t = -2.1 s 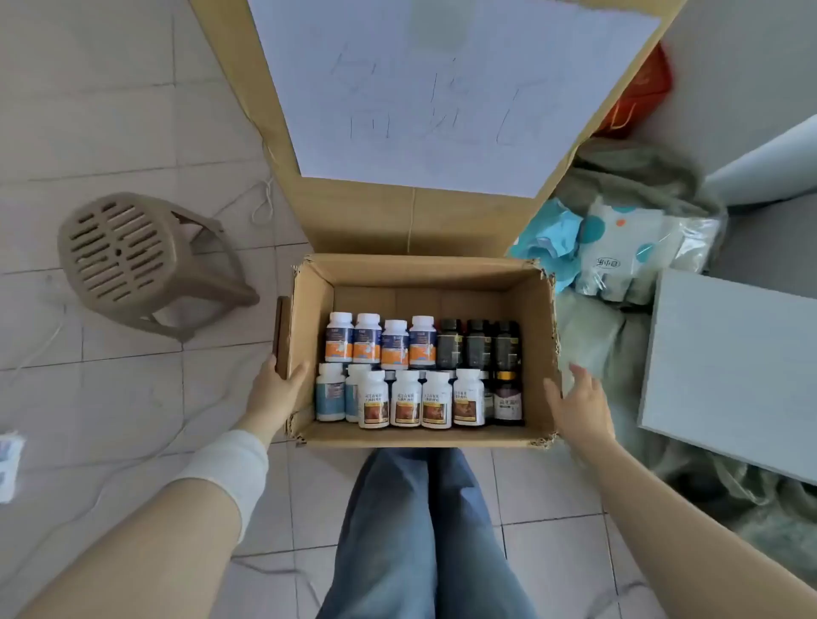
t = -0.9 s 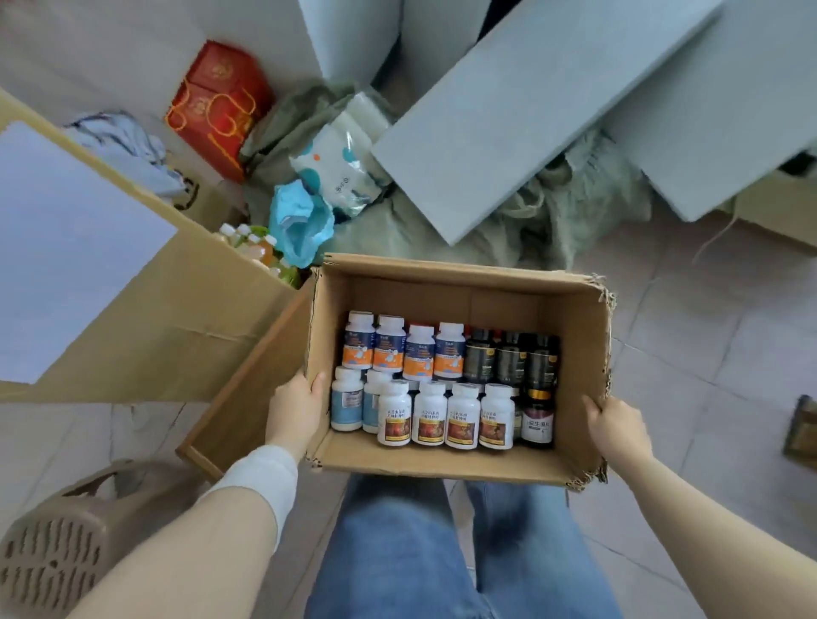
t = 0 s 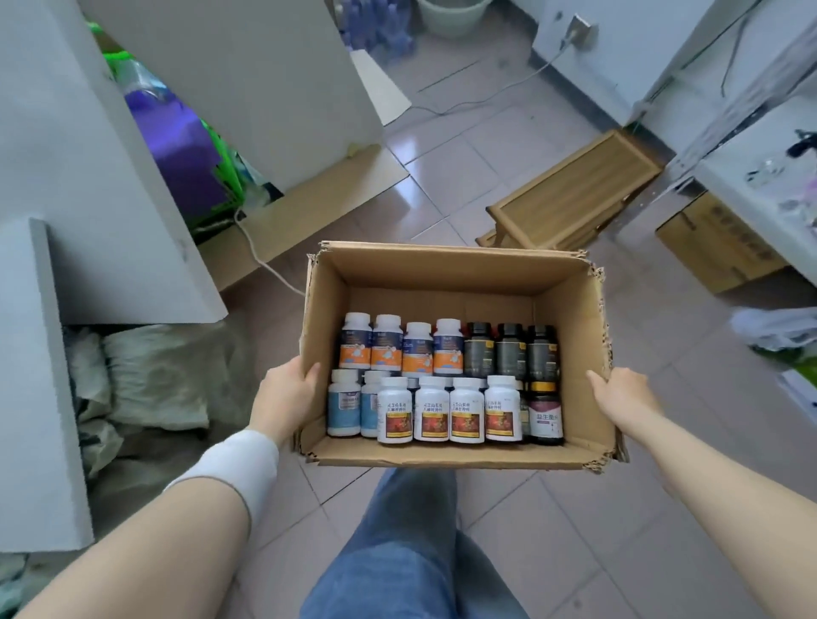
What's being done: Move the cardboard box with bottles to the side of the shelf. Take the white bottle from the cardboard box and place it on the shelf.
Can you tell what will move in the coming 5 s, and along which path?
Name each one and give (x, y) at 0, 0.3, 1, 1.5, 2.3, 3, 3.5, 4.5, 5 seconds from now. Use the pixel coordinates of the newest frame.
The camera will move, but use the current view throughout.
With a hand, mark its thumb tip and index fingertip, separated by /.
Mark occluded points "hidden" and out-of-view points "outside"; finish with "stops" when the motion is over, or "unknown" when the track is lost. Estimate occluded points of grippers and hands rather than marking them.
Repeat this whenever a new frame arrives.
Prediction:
open cardboard box: (456, 357) (544, 284) (660, 168) (624, 153) (602, 152) stops
white bottle with brown label: (503, 410) (586, 322) (720, 191) (674, 151) (648, 150) (640, 165) (691, 108) outside hidden
white bottle with brown label: (467, 411) (550, 324) (685, 200) (652, 166) (632, 164) (627, 177) (657, 114) outside outside
white bottle with brown label: (431, 410) (518, 320) (658, 196) (633, 174) (617, 171) (624, 174) stops
white bottle with brown label: (396, 411) (485, 316) (630, 195) (615, 180) (603, 180) stops
bottle with orange and blue label: (448, 347) (530, 281) (642, 178) (606, 162) (587, 162) stops
bottle with orange and blue label: (417, 350) (504, 278) (620, 177) (592, 167) (576, 169) stops
bottle with orange and blue label: (387, 343) (476, 269) (593, 172) (572, 171) (559, 175) stops
bottle with orange and blue label: (355, 341) (449, 263) (569, 169) (553, 177) (544, 182) stops
black bottle with gold label: (479, 350) (564, 279) (679, 167) (632, 144) (609, 144) (606, 154) stops
black bottle with gold label: (511, 351) (593, 286) (703, 170) (649, 139) (622, 138) (619, 147) stops
left hand: (314, 359)/(314, 368) (419, 266)/(416, 280) (560, 164)/(559, 176) (553, 178)/(547, 193) (550, 184)/(534, 200) (625, 164)/(609, 165) (660, 100)/(644, 101) outside unknown
right hand: (593, 367)/(603, 390) (677, 311)/(686, 334) (777, 177)/(783, 199) (705, 122)/(714, 134) (668, 118)/(676, 128) (637, 172)/(641, 169) (690, 113)/(684, 116) outside unknown

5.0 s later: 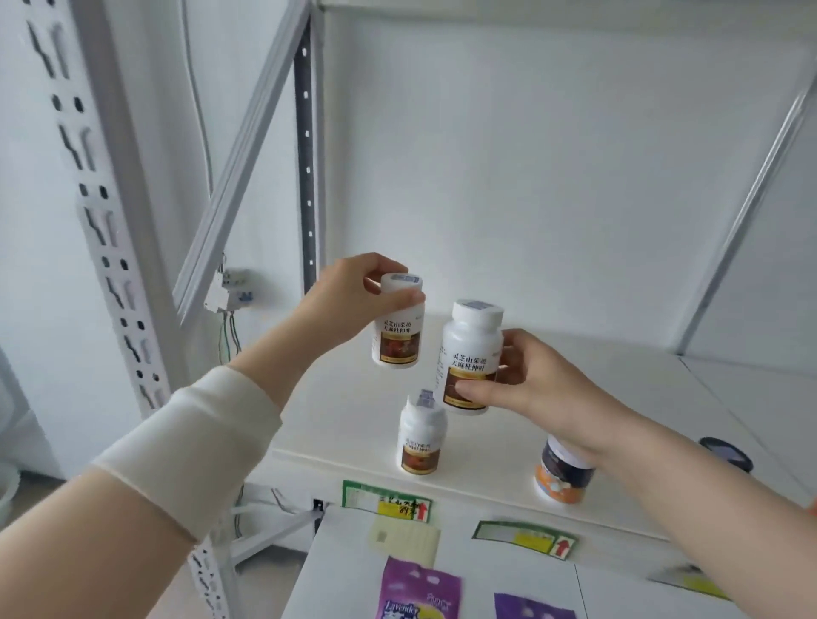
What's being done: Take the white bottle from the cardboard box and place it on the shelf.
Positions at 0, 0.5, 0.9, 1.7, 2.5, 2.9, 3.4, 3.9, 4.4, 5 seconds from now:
white bottle with brown label: (470, 357) (446, 329) (447, 321) (449, 313) stops
white bottle with brown label: (398, 322) (431, 302) (448, 298) (453, 292) stops
left hand: (419, 288)/(408, 271) (446, 290)/(441, 278) (462, 295)/(458, 282) (449, 270)/(443, 259) (226, 364)/(237, 323) outside outside outside outside outside
right hand: (451, 387)/(466, 348) (433, 346)/(450, 320) (435, 332)/(454, 316) (451, 322)/(472, 295) (283, 383)/(283, 327) outside outside outside outside outside

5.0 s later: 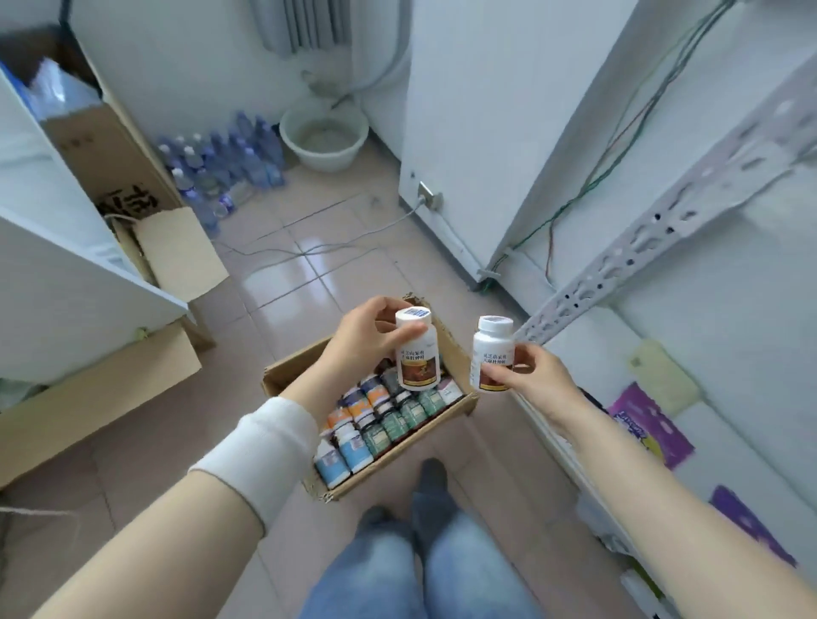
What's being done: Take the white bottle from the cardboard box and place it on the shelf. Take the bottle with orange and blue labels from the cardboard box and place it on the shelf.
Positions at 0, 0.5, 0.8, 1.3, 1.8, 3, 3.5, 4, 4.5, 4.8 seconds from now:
white bottle with brown label: (493, 355) outside hidden outside outside hidden hidden hidden hidden hidden
white bottle with brown label: (416, 350) outside outside outside outside outside stops
left hand: (423, 326)/(412, 311) outside unknown
right hand: (479, 367)/(494, 346) outside unknown

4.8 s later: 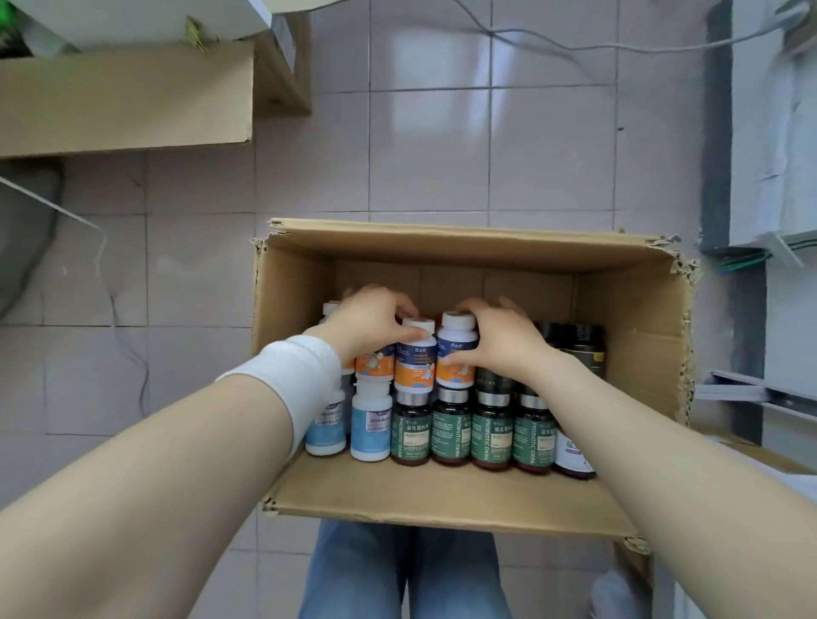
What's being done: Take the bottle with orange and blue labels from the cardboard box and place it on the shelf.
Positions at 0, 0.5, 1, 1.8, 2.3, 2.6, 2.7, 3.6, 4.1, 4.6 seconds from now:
bottle with orange and blue label: (456, 351) (525, 424) hidden hidden hidden hidden hidden hidden hidden hidden
bottle with orange and blue label: (415, 356) (429, 380) hidden hidden hidden hidden hidden hidden hidden hidden
right hand: (440, 359)/(454, 308) (498, 430)/(544, 350) unknown

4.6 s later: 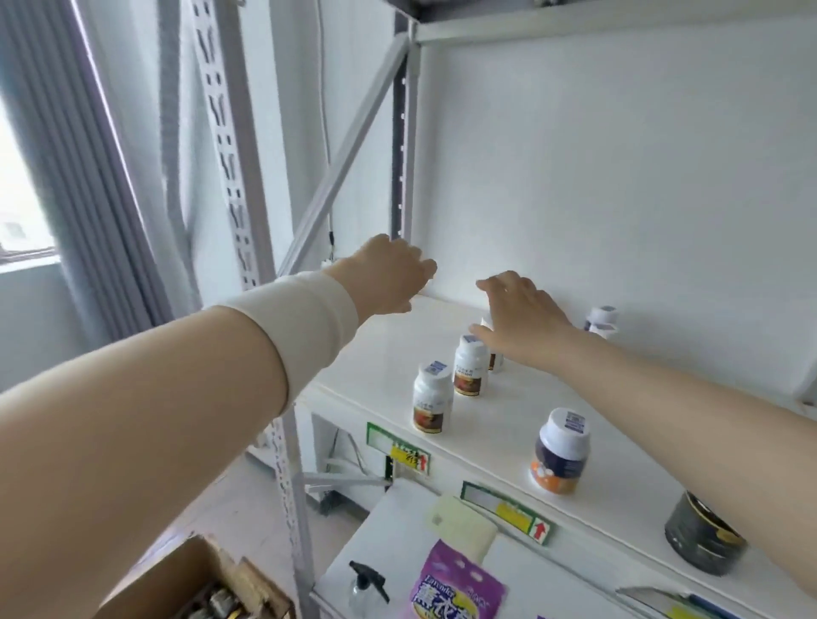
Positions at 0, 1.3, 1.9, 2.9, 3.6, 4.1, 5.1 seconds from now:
bottle with orange and blue label: outside outside outside (140, 580) (380, 472) (609, 354) (574, 400)
bottle with orange and blue label: hidden outside outside (39, 573) (308, 403) (555, 334) (583, 371)
left hand: (414, 293)/(429, 257) outside outside (46, 541)/(58, 551) (340, 357)/(353, 375) (589, 312)/(585, 307) (595, 371)/(603, 354)
right hand: (468, 319)/(478, 278) outside outside (122, 600)/(132, 592) (377, 480)/(383, 453) (588, 363)/(615, 336) (555, 416)/(583, 387)

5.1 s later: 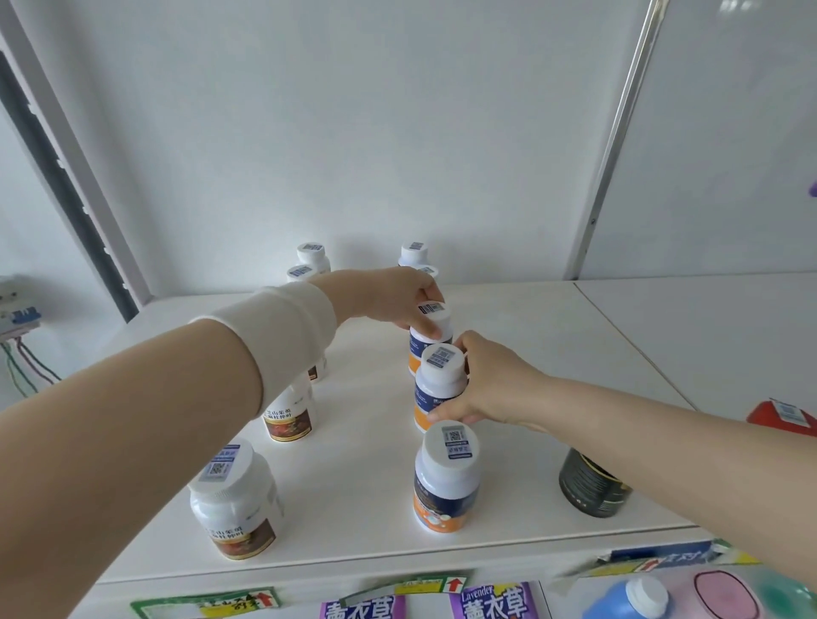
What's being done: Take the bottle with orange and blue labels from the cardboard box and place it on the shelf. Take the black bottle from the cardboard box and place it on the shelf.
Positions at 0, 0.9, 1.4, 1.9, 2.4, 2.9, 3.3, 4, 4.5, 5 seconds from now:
black bottle with gold label: outside outside outside outside outside outside outside outside outside (525, 298)
black bottle with gold label: outside outside outside outside outside outside outside outside outside (690, 322)
left hand: (440, 331)/(439, 305) (93, 417)/(86, 335) unknown
right hand: (423, 416)/(437, 361) (255, 409)/(275, 325) unknown

